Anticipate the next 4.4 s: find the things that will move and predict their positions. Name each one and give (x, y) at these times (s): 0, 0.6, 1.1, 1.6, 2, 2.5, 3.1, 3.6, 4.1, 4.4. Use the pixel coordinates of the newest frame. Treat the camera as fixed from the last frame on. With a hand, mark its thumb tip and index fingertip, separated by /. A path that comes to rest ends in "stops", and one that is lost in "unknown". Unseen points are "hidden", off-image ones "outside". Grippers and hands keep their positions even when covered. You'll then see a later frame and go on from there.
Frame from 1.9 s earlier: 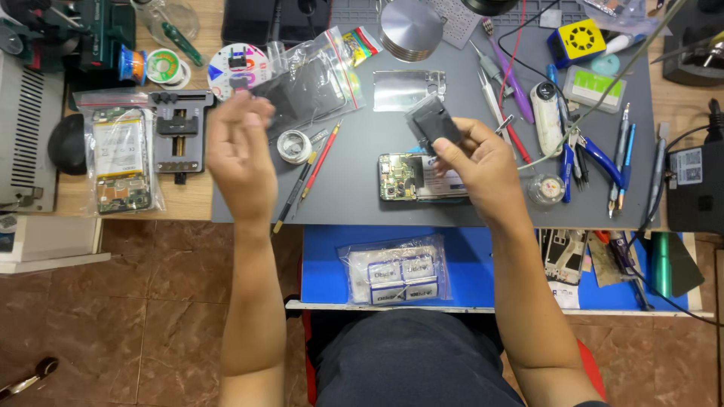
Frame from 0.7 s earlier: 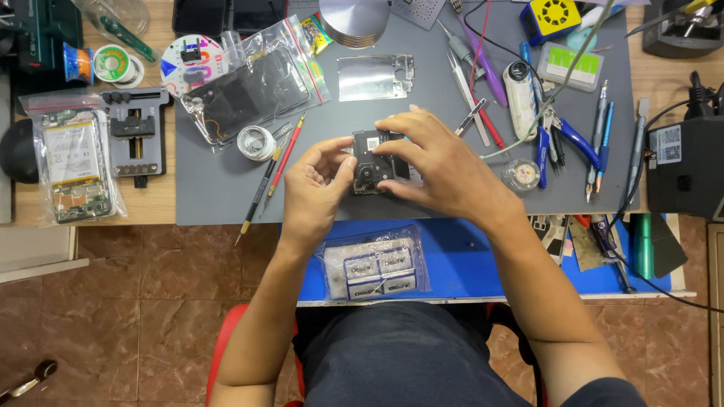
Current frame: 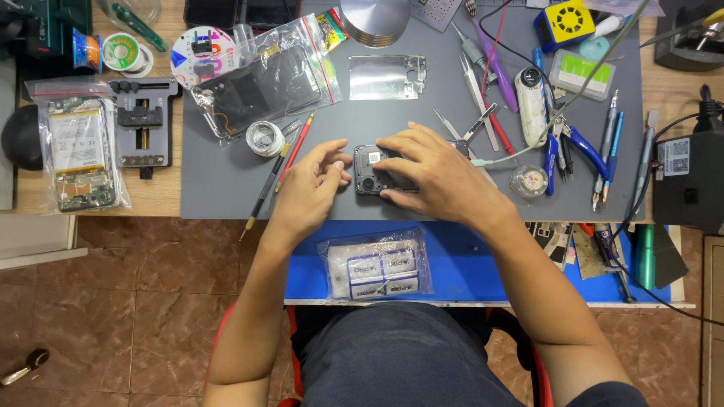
black motherboard cover: (378, 170) (379, 170) (384, 167) (401, 167) (396, 174) (395, 174) (396, 175) (397, 175) (403, 167) (406, 167)
opened smartphone: (404, 173) (407, 171) (415, 167) (433, 166) (426, 172) stops
left hand: (337, 164)/(345, 143) (358, 164)/(357, 146) (363, 160)/(361, 147) (369, 150)/(377, 138) (357, 164)/(381, 157) (357, 170)/(379, 157) (355, 168)/(378, 167) (358, 175)/(384, 170) (367, 170)/(385, 170) (387, 178)/(398, 165)
right hand: (383, 192)/(379, 166) (388, 199)/(381, 148) (424, 202)/(421, 141) (439, 199)/(437, 141) (401, 164)/(393, 157) (397, 160)/(393, 154) (383, 188)/(393, 157) (388, 193)/(397, 156) (423, 198)/(414, 189) (421, 190)/(416, 183)

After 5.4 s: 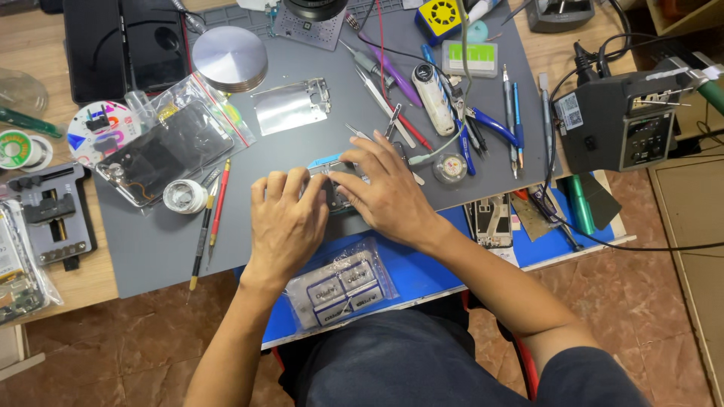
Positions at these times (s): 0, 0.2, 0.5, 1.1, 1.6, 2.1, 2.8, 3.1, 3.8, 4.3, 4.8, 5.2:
black motherboard cover: (338, 188) (339, 184) (324, 192) stops
zip bag with black phone back cover: (172, 148) (172, 148) (172, 148) (162, 142) (175, 129) (170, 133) (189, 152) (189, 150) (194, 147) (176, 150) (174, 145) (177, 142)
left hand: (320, 194)/(323, 177) (317, 186)/(320, 179) (177, 166)/(144, 144) (113, 184)/(111, 174) (135, 171)/(127, 164) (112, 172)/(111, 163) (144, 192)/(121, 175) (162, 194)/(137, 176) (146, 186)/(142, 187) (140, 185)/(138, 189) (129, 184)/(129, 187) (134, 180)/(134, 186)
right hand: (336, 185)/(334, 174) (374, 154)/(367, 146) (363, 152)/(357, 146) (253, 107)/(222, 109) (231, 109)/(232, 105) (255, 103)/(255, 96) (261, 126)/(271, 121) (263, 125)/(273, 118) (266, 148)/(264, 138) (282, 154)/(282, 150) (276, 151)/(270, 142) (261, 168)/(265, 160)

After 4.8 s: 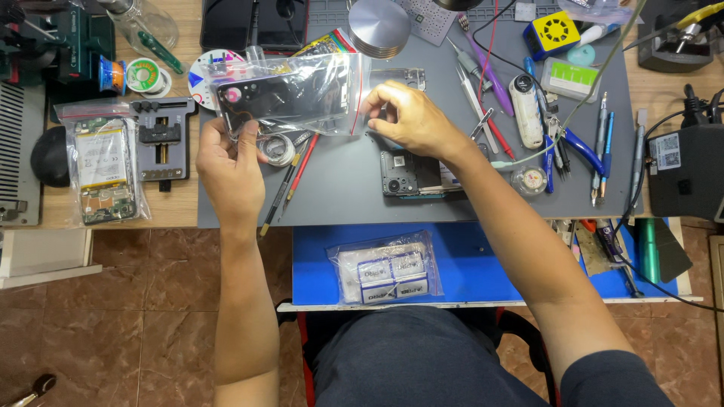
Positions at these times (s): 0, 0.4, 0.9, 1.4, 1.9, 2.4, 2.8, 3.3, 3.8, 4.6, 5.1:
zip bag with black phone back cover: (290, 96) (293, 95) (278, 92) (270, 91) (284, 100) stops
left hand: (247, 121)/(244, 125) (252, 119)/(248, 124) (240, 117)/(237, 121) (233, 110)/(223, 107) (283, 120)/(285, 113) (399, 141)/(398, 136) (357, 136)/(360, 137) (268, 133)/(270, 135) (243, 150)/(248, 151) (368, 137)/(368, 137) (359, 135)/(358, 133)
right hand: (370, 125)/(367, 115) (353, 137)/(357, 131) (359, 130)/(367, 127) (380, 135)/(382, 130) (376, 121)/(379, 121) (412, 135)/(402, 142) (539, 185)/(522, 185) (562, 178)/(548, 177) (496, 160)/(485, 155) (617, 152)/(610, 142) (591, 159)/(589, 149)

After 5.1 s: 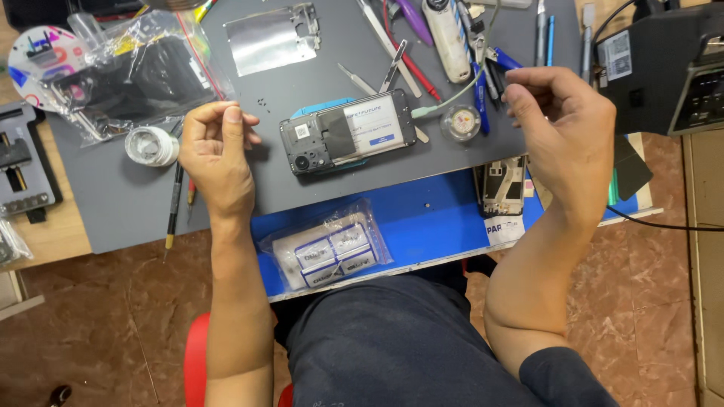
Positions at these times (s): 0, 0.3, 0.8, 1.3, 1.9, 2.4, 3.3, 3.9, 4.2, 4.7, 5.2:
gray precision screwdriver: outside outside outside outside outside (316, 39) (299, 109) (305, 77) (331, 66) (322, 101) (316, 114)
left hand: (232, 110)/(232, 108) (235, 114)/(234, 113) (246, 115)/(246, 112) (246, 116)/(250, 114) (247, 121)/(252, 117) (244, 126)/(251, 119) (260, 128)/(263, 123) (278, 131)/(275, 116) (304, 149)/(308, 139) (303, 156)/(308, 143) (301, 157)/(310, 144)
right hand: (512, 89)/(510, 76) (520, 84)/(512, 78) (342, 176)/(335, 154) (366, 86)/(356, 72) outside (315, 51)/(304, 28) (299, 117)/(281, 95) (297, 96)/(333, 28) (330, 77)/(360, 15) (326, 116)/(331, 72) (321, 126)/(314, 92)

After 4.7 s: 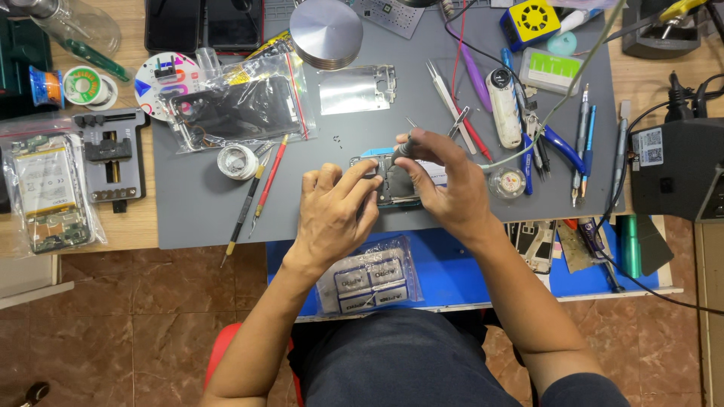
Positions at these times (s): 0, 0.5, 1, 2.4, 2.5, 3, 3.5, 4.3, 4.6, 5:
gray precision screwdriver: (404, 150) (396, 160) (393, 170) (397, 172) (400, 170) (427, 145) (415, 156) (391, 144) (388, 144) (384, 141)
left hand: (373, 192)/(378, 182) (370, 193)/(379, 183) (371, 193)/(379, 183) (341, 151)/(339, 149) (342, 149)/(339, 148) (363, 160)/(354, 150) (362, 157)/(353, 150) (351, 168)/(370, 159) (361, 168)/(373, 171) (355, 170)/(372, 171)
right hand: (402, 163)/(421, 130) (396, 170)/(402, 143) (400, 176)/(386, 160) (395, 180)/(396, 158) (397, 178)/(404, 153) (425, 155)/(470, 122) (406, 164)/(455, 143) (396, 152)/(410, 118) (392, 151)/(396, 117) (392, 149)/(394, 117)

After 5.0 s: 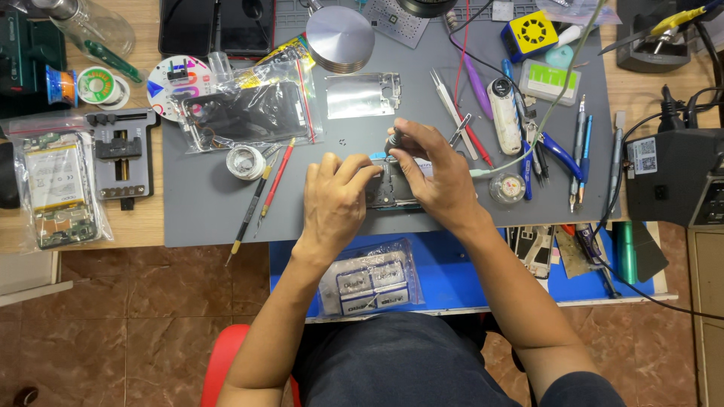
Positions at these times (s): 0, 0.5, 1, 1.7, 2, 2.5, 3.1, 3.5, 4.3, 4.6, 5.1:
gray precision screwdriver: (391, 142) (393, 144) (392, 148) (393, 147) (390, 147) (427, 143) (416, 153) (413, 159) (404, 193) (409, 199) (401, 197)
left hand: (361, 171)/(377, 173) (325, 157)/(343, 144) (325, 147)/(330, 141) (346, 150)/(343, 146) (345, 146)/(341, 145) (358, 163)/(346, 152) (367, 175)/(353, 163) (395, 199)/(360, 134) (343, 161)/(351, 146) (339, 160)/(349, 147) (327, 149)/(329, 145)
right hand: (398, 152)/(401, 120) (402, 149)/(393, 126) (399, 152)/(393, 131) (387, 150)/(394, 131) (389, 157)/(390, 128) (418, 159)/(466, 118) (406, 172)/(454, 133) (401, 176)/(445, 135) (400, 209)/(408, 184) (401, 211)/(401, 189) (410, 203)/(402, 194)

